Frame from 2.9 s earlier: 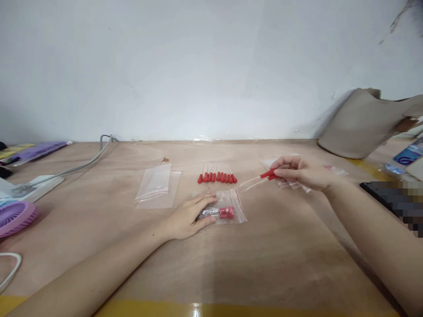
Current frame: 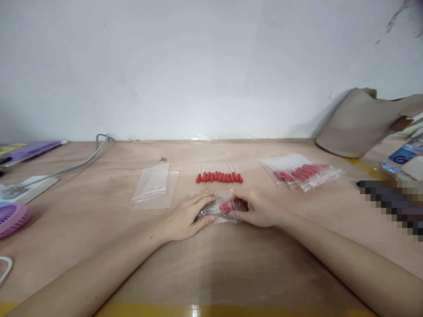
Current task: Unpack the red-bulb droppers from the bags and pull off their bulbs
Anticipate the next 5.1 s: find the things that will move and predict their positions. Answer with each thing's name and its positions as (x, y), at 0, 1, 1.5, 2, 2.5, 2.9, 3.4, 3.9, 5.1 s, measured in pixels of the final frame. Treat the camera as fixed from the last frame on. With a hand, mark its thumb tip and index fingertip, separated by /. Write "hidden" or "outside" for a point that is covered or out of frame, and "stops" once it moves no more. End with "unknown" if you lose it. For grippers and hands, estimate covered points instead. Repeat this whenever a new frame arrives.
clear zip bag: (217, 208) (220, 206) (220, 207) (221, 207) (221, 206) (220, 207) (218, 209) (214, 216) (148, 186)
clear zip bag: hidden hidden hidden hidden hidden hidden hidden (311, 173) (209, 216)
bunch of red-bulb droppers: (223, 209) (260, 162) (240, 172) stops
right hand: (232, 214)/(229, 209) (262, 166)/(261, 158) (245, 178)/(240, 171) (244, 176)/(242, 172) (238, 182)/(241, 173) (237, 196)/(231, 188) (234, 222)/(223, 204) (277, 170)/(277, 169) (216, 218)/(222, 216)

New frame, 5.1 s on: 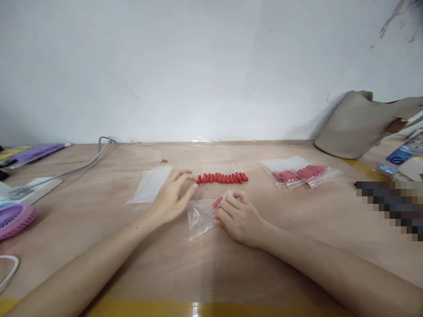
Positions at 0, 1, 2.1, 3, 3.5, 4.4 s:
clear zip bag: (209, 216) (216, 220) (213, 222) (212, 211) (211, 205) (212, 205)
left hand: (194, 186)/(196, 181) (222, 217)/(231, 200) (224, 213)/(224, 217) (213, 216)/(221, 196) (214, 214)/(219, 190) (216, 215)/(220, 195)
right hand: (216, 218)/(221, 216) (232, 197)/(234, 207) (234, 209)/(231, 216) (228, 208)/(222, 207) (221, 217)/(215, 197) (224, 213)/(225, 207)

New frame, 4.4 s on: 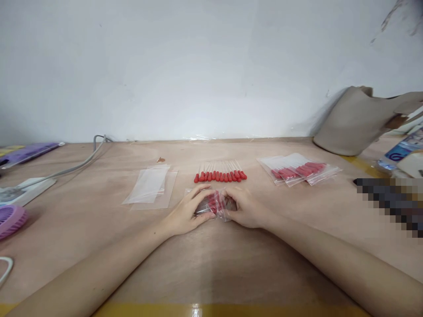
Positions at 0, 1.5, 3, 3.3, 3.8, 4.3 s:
bunch of red-bulb droppers: (214, 203) (225, 166) (228, 172) stops
bunch of red-bulb droppers: hidden (211, 202) (211, 202) (213, 207) (216, 207) (226, 205)
right hand: (222, 212)/(223, 206) (233, 173)/(224, 171) (230, 201)/(227, 201) (223, 216)/(221, 201) (223, 217)/(218, 205) (233, 201)/(231, 195)

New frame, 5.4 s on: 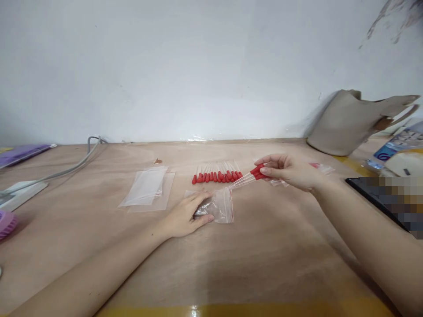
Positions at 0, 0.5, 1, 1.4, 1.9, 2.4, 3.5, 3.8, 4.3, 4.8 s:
clear zip bag: (213, 207) (215, 210) (216, 210) (215, 212) (212, 213) (180, 180) (145, 186) stops
clear zip bag: hidden hidden hidden hidden hidden (308, 170) (232, 195) (213, 216) (215, 215) (210, 219)
bunch of red-bulb droppers: (250, 176) (214, 166) (211, 172) (212, 172) (212, 172) hidden hidden hidden hidden hidden
left hand: (212, 217)/(214, 195) (213, 225)/(218, 198) (213, 225)/(216, 199) (212, 225)/(216, 198) (204, 198)/(202, 195) (170, 176)/(171, 171) (197, 193)/(200, 183) (207, 205)/(210, 202) (217, 227)/(229, 206) (220, 205)/(230, 198)
right hand: (259, 169)/(256, 165) (219, 169)/(210, 167) (215, 176)/(213, 171) (235, 230)/(220, 212) (256, 178)/(253, 179) (299, 172)/(294, 171) (241, 188)/(240, 187) (214, 207)/(212, 195) (234, 195)/(234, 202) (234, 206)/(233, 209)

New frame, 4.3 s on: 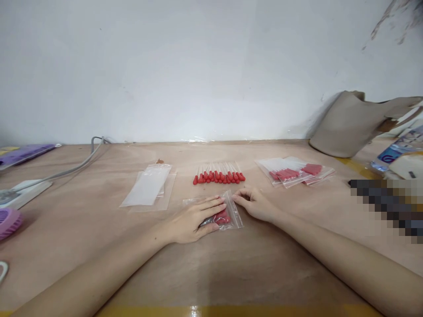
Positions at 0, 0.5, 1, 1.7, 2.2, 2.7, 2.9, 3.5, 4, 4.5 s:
clear zip bag: (215, 216) (210, 220) (209, 222) (209, 221) (207, 221) (206, 221) (203, 216) (212, 212) (211, 210) (215, 210)
bunch of red-bulb droppers: hidden hidden hidden hidden hidden hidden (208, 212) (211, 208) (213, 208) (228, 200)
left hand: (218, 227)/(230, 207) (220, 206)/(231, 199) (225, 208)/(228, 209) (225, 208)/(230, 209) (224, 208)/(226, 209) (223, 211)/(220, 215) (213, 197)/(219, 204) (210, 222)/(213, 198) stops
right hand: (234, 196)/(235, 203) (234, 207)/(234, 210) (232, 210)/(233, 213) (232, 212)/(231, 214) (234, 211)/(233, 215) (231, 212)/(231, 217) (232, 212)/(228, 214) (223, 206)/(222, 208) (219, 210)/(214, 204) (234, 199)/(233, 201)

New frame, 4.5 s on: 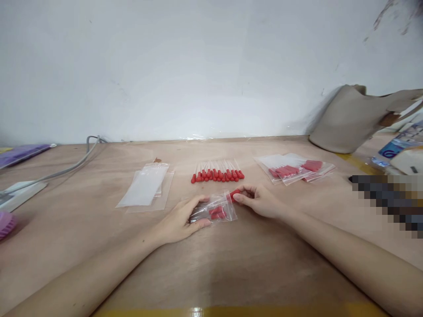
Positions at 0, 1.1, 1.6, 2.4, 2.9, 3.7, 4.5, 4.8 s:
bunch of red-bulb droppers: (227, 198) (231, 207) (259, 170) (243, 170) stops
left hand: (208, 221)/(210, 199) (209, 221)/(210, 201) (208, 221)/(210, 201) (209, 222)/(210, 201) (209, 222)/(210, 201) (209, 221)/(211, 201) (210, 224)/(211, 201) (209, 231)/(213, 201)
right hand: (232, 197)/(232, 200) (244, 212)/(241, 208) (265, 168)/(266, 164) (246, 175)/(239, 170) (244, 182)/(244, 167) (249, 180)/(243, 173) (227, 216)/(224, 215) (221, 220)/(221, 213)

